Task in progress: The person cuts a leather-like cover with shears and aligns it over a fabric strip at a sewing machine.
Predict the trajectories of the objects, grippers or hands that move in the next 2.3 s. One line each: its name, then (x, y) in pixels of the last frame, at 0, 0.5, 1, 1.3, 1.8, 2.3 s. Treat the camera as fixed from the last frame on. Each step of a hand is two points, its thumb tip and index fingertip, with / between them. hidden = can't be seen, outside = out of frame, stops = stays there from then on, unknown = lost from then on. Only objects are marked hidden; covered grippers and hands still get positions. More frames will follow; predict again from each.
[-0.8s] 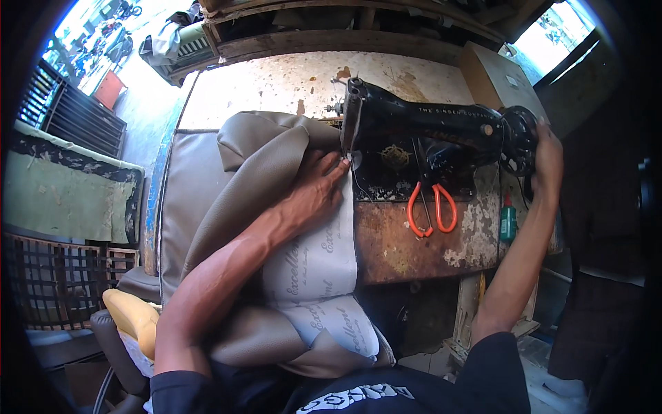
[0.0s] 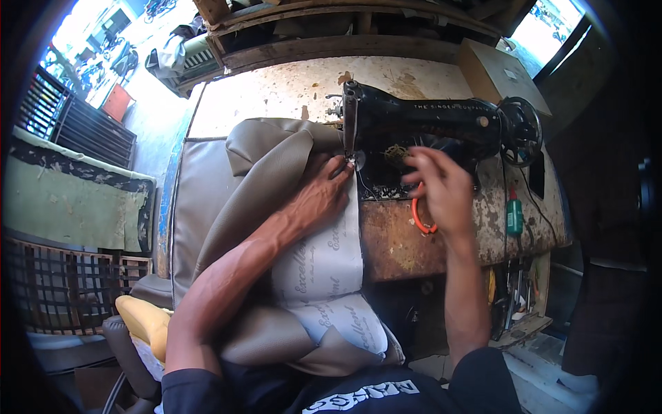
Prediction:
right hand: (421, 154)/(411, 154) (370, 128)/(368, 110) (376, 114)/(366, 108) (374, 130)/(370, 113) (368, 119)/(370, 94) (558, 119)/(555, 108)

